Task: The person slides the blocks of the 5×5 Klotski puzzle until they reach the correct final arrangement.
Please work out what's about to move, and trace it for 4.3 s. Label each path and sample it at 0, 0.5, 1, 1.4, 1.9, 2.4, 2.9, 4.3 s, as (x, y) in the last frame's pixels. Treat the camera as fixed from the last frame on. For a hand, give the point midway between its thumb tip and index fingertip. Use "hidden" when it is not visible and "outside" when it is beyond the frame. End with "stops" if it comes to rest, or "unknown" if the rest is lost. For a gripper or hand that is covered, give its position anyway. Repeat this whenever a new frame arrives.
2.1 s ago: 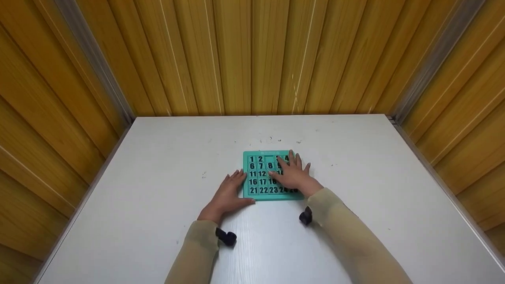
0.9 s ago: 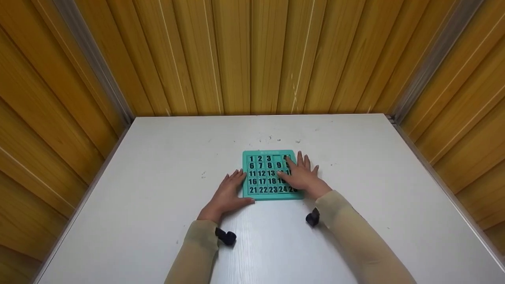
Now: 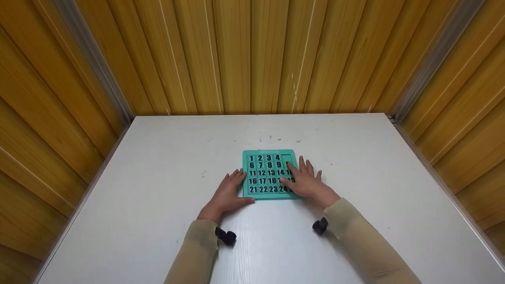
right hand: (289, 173) (289, 170) (289, 168) (291, 186) (288, 182) (287, 179) (290, 196) unknown

